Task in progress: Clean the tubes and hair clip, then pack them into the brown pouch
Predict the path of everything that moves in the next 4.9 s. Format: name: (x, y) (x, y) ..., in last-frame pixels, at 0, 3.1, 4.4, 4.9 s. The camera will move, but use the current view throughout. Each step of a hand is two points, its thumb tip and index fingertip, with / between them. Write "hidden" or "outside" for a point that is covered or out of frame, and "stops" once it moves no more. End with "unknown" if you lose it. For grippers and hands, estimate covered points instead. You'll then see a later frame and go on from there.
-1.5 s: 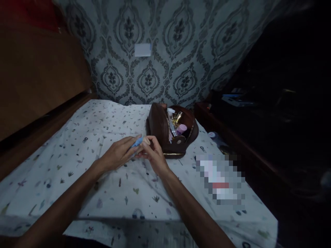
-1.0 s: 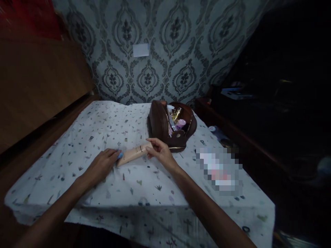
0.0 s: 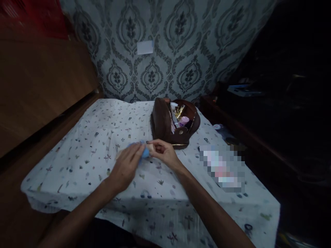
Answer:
beige cosmetic tube: (148, 148) (180, 126) (176, 107) (170, 119)
blue cleaning cloth: (144, 151) (159, 125) (146, 140) (148, 141)
left hand: (133, 158)/(143, 145) (169, 126)/(166, 125) (151, 135)/(148, 135) (152, 136)/(149, 137)
right hand: (147, 152)/(148, 144) (178, 144)/(172, 127) (184, 88)/(181, 91) (169, 105)/(166, 101)

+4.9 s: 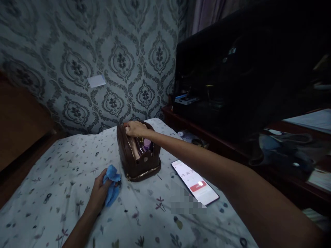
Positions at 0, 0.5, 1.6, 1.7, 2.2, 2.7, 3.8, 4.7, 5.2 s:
beige cosmetic tube: (133, 146) (131, 123) (132, 141) (132, 140) (134, 136) (133, 133) (131, 138) (136, 149) (136, 149)
blue cleaning cloth: (112, 184) (113, 184) (112, 186) (112, 187) (112, 187) (112, 182) (116, 156) (97, 156) (81, 168)
left hand: (116, 176)/(115, 177) (116, 176)/(116, 176) (116, 180)/(116, 179) (116, 181)/(116, 180) (116, 180)/(116, 181) (114, 175)/(116, 172) (117, 146)/(118, 145) (93, 160)/(96, 151) (113, 142)/(115, 137)
right hand: (127, 133)/(125, 128) (130, 116)/(133, 108) (134, 142)/(135, 140) (137, 138)/(137, 137) (138, 135)/(137, 132) (140, 133)/(139, 129) (133, 146)/(128, 144) (154, 137)/(153, 131) (150, 143)/(156, 137)

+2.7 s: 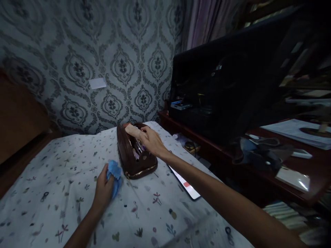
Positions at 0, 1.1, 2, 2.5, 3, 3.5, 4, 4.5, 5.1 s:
beige cosmetic tube: (134, 132) (132, 137) (137, 147) stops
blue cleaning cloth: (114, 176) (119, 153) (98, 153) (82, 164) stops
left hand: (115, 171)/(116, 169) (119, 144)/(119, 144) (93, 157)/(96, 149) (115, 140)/(116, 136) (142, 132)/(140, 130) (142, 131)/(141, 130) (141, 133)/(139, 130) (146, 138)/(142, 136) (145, 137)/(143, 136)
right hand: (140, 133)/(139, 129) (134, 145)/(129, 143) (153, 137)/(152, 132) (149, 143)/(154, 137) (150, 144)/(153, 137) stops

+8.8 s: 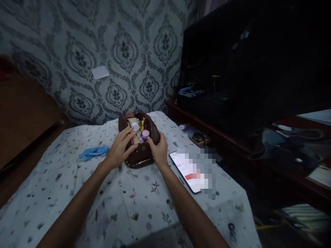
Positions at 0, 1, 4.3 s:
brown leather pouch: (139, 142) (133, 153) (139, 144)
left hand: (136, 144)/(138, 132) (94, 230)/(100, 201) (129, 127)/(124, 117)
right hand: (149, 136)/(153, 130) (172, 202)/(167, 189) (142, 120)/(144, 116)

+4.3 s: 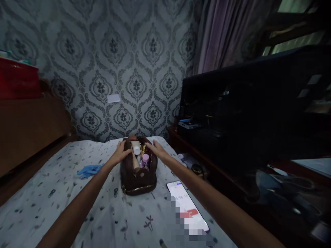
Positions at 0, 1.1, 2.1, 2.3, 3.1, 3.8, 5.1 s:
left hand: (131, 150)/(128, 139) (132, 134)/(130, 133) (131, 137)/(133, 131) (133, 136)/(134, 131) (132, 136)/(135, 134) (132, 144)/(129, 140) (128, 138)/(130, 136)
right hand: (144, 146)/(146, 141) (134, 142)/(136, 141) (136, 135)/(137, 130) (137, 134)/(136, 130) (136, 135)/(136, 134) (136, 136)/(136, 135) (140, 138)/(136, 135)

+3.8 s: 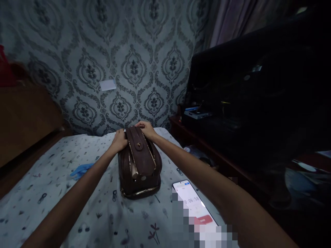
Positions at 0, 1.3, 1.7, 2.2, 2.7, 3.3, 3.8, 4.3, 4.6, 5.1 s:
left hand: (130, 139)/(127, 134) (125, 133)/(128, 129) (126, 132)/(128, 129) (126, 133)/(128, 130) (129, 131)/(125, 136) (130, 128)/(128, 129) (126, 127)/(126, 128) (140, 129)/(136, 128) (139, 127)/(135, 126) (138, 124)/(134, 127)
right hand: (135, 129)/(135, 128) (140, 132)/(135, 128) (136, 152)/(139, 142) (127, 173)/(132, 153) (130, 172)/(132, 154) (130, 172)/(132, 154) (129, 172)/(133, 154) (131, 169)/(136, 149) (129, 169)/(136, 149) (134, 168)/(136, 148)

